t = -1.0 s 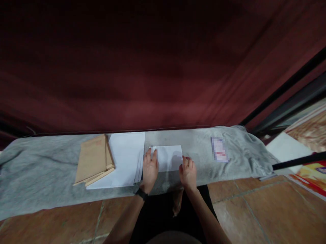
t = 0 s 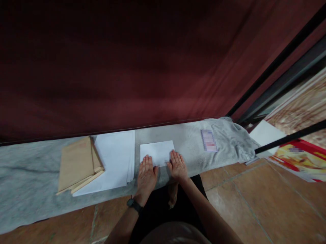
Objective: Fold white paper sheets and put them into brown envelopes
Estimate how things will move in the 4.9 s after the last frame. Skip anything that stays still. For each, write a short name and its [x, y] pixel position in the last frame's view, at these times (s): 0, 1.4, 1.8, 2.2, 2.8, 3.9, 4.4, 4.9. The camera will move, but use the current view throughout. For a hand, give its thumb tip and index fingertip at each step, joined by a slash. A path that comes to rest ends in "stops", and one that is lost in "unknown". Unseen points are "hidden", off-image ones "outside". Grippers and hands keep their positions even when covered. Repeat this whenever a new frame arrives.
left hand: [155, 168]/[151, 157] [154, 175]/[149, 163] [160, 163]/[160, 152] [156, 161]/[153, 151] [153, 160]/[148, 150] [162, 160]/[161, 150] [161, 160]/[160, 149] [153, 159]/[148, 150]
right hand: [169, 163]/[171, 153] [170, 168]/[171, 156] [161, 160]/[161, 152] [162, 158]/[164, 149] [167, 154]/[169, 146] [167, 151]/[169, 143] [166, 160]/[167, 150] [167, 165]/[169, 154]

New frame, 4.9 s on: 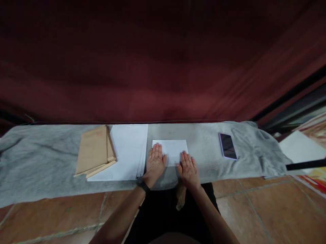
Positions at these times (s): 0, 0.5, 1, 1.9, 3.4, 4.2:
left hand: [164, 157]/[160, 147] [169, 143]/[169, 140] [161, 149]/[160, 150] [153, 160]/[154, 157] [165, 161]/[162, 149] [175, 155]/[173, 145]
right hand: [179, 165]/[182, 154] [182, 166]/[185, 155] [185, 163]/[185, 153] [182, 163]/[179, 163] [178, 162]/[181, 151] [182, 162]/[181, 152]

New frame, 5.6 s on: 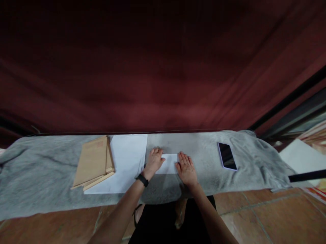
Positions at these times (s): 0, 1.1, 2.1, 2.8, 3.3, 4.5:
folded white paper sheet: [168, 163] [167, 171] stops
left hand: [163, 158]/[164, 154] [156, 183]/[166, 176] [165, 175]/[160, 163] [172, 189]/[173, 175] [172, 193]/[172, 176] [169, 174]/[168, 162]
right hand: [178, 164]/[179, 155] [179, 176]/[174, 168] [175, 172]/[176, 162] [181, 174]/[181, 163] [171, 184]/[170, 171] [177, 179]/[178, 167]

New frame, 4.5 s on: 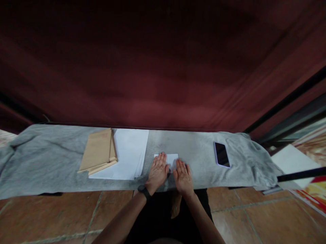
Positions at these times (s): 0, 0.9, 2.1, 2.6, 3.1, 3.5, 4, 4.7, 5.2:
folded white paper sheet: [167, 162] [167, 165] [166, 168] [163, 163] [159, 167] [157, 168] [162, 166] [164, 162] [166, 171]
left hand: [167, 166]/[167, 155] [158, 162]/[159, 154] [160, 162]/[158, 152] [164, 168]/[167, 158] [168, 177]/[166, 163] [167, 182]/[162, 164] [159, 161]/[162, 155] [156, 161]/[156, 162] [161, 166]/[159, 166]
right hand: [174, 171]/[175, 161] [175, 168]/[177, 158] [177, 166]/[178, 159] [168, 169]/[167, 160] [171, 171]/[173, 160] [173, 172]/[176, 161] [173, 171]/[176, 160] [180, 167]/[179, 160] [173, 171]/[169, 169]

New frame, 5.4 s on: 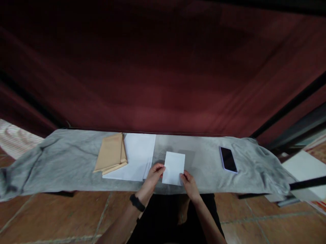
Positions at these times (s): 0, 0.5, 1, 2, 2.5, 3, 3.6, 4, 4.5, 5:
folded white paper sheet: [174, 168] [175, 168] [177, 165] [177, 165] [177, 165] [177, 165] [177, 165] [177, 165] [177, 165] [179, 161]
brown envelope: [110, 152] [109, 150] [107, 152] [151, 170] [156, 172] [160, 176] [164, 185] [169, 186] [163, 182] [157, 180]
left hand: [165, 168]/[164, 169] [112, 160]/[100, 160] [104, 161]/[98, 165] [161, 182]/[157, 182] [169, 190]/[168, 176] [166, 188]/[171, 168] [169, 196]/[178, 178] [161, 194]/[172, 177] [158, 188]/[166, 171] [156, 187]/[157, 169]
right hand: [181, 174]/[178, 173] [186, 171]/[185, 166] [186, 172]/[185, 165] [169, 176]/[167, 175] [174, 176]/[171, 173] [179, 177]/[177, 175] [177, 189]/[174, 182] [183, 187]/[179, 184] [184, 175]/[179, 173] [184, 169]/[185, 166]

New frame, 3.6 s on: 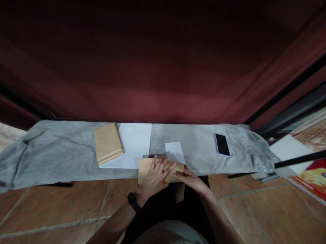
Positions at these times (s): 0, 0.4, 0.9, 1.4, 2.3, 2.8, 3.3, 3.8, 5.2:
folded white paper sheet: [175, 153] [175, 153] [175, 153] [175, 148] [184, 154] [183, 153] [187, 155] [185, 163] [187, 161]
brown envelope: [161, 171] [166, 172] [161, 168] [155, 167] [156, 169] [156, 169] [156, 169] [159, 172] [166, 169]
left hand: [166, 180]/[175, 164] [159, 179]/[169, 163] [156, 174]/[163, 158] [154, 173]/[154, 157] [153, 177]/[154, 159] [154, 178]/[155, 159] [155, 178]/[154, 159] [159, 180]/[159, 160] [162, 177]/[166, 159]
right hand: [174, 174]/[171, 168] [180, 172]/[176, 169] [180, 161]/[176, 159] [180, 156]/[182, 153] [190, 154]/[193, 148] [188, 149]/[189, 149] [194, 157]/[192, 157] [188, 163]/[186, 168] [179, 167]/[178, 167]

